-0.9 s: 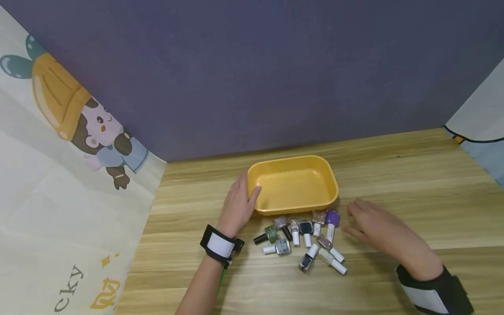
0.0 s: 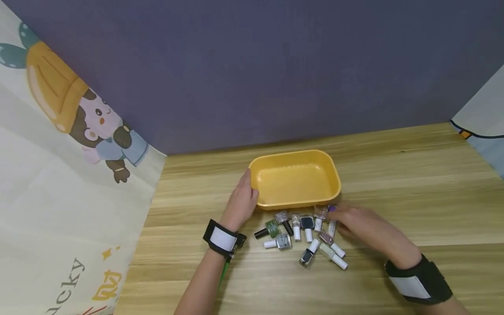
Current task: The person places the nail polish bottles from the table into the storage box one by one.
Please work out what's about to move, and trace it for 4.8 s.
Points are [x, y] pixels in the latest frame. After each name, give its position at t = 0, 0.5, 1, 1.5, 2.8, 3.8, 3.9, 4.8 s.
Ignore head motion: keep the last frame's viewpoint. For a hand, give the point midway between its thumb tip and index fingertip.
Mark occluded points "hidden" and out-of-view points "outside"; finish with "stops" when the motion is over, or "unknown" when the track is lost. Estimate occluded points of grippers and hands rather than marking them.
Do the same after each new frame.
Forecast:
purple nail polish bottle with white cap: [332, 220] [332, 220] [328, 228] [325, 226] [323, 217] [324, 201] [325, 200] [328, 193]
right hand: [337, 228] [337, 236] [330, 235] [327, 231] [329, 220] [328, 206] [329, 204] [331, 198]

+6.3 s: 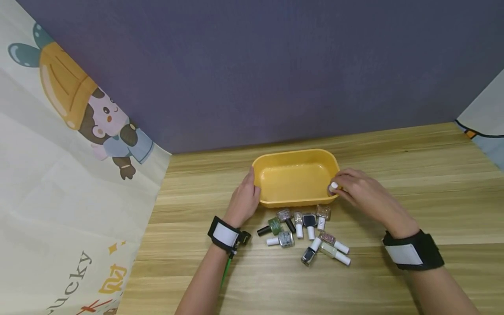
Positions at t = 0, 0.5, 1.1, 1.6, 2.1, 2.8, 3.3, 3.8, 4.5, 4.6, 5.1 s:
right hand: [336, 191] [336, 188] [335, 185] [335, 184] [329, 185] [326, 206] [328, 217] [328, 228] [331, 230] [330, 230] [327, 233]

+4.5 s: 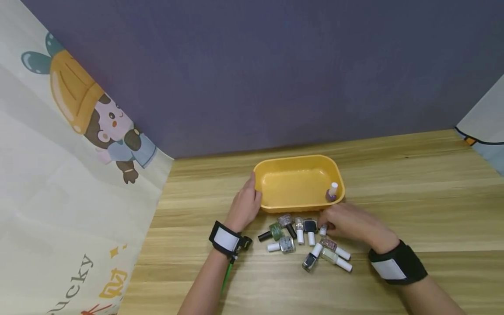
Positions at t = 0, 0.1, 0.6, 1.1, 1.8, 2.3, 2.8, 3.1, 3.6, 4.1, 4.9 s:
copper glitter nail polish bottle with white cap: [324, 227] [324, 227] [325, 228] [326, 230] [323, 224] [320, 223] [319, 218] [319, 216] [318, 214] [319, 211] [321, 199]
right hand: [332, 234] [331, 235] [327, 238] [329, 237] [327, 230] [326, 229] [325, 223] [324, 221] [320, 218] [320, 214] [324, 204]

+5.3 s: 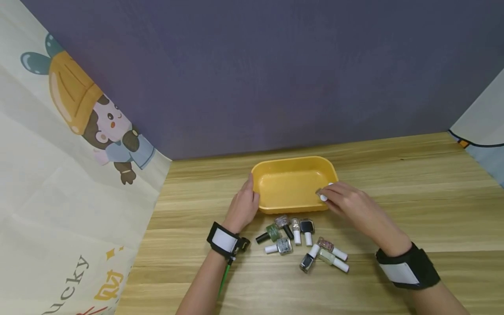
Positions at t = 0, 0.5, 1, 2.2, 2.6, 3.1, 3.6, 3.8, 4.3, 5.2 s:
right hand: [324, 199] [325, 198] [323, 199] [325, 197] [322, 196] [305, 216] [298, 229] [297, 232] [302, 237] [301, 236]

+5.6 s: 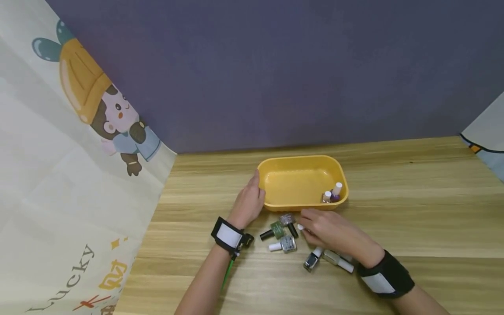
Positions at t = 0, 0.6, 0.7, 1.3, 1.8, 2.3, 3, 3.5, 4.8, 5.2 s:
gold glitter nail polish bottle with white cap: [302, 227] [304, 225] [303, 223] [304, 219] [307, 213] [310, 209] [312, 200] stops
right hand: [304, 230] [303, 227] [303, 226] [304, 224] [309, 218] [311, 213] [315, 206] [317, 202] stops

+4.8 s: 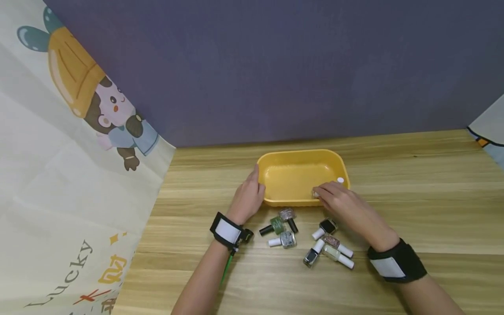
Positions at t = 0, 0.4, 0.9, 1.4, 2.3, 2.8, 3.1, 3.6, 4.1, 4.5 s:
black nail polish bottle with white cap: [325, 228] [325, 228] [325, 228] [325, 228] [325, 228] [320, 232] [319, 231] [318, 230] [315, 226] [314, 223]
right hand: [319, 196] [321, 197] [323, 196] [320, 207] [324, 231] [323, 232] [323, 233] [322, 235] [320, 231] [317, 227]

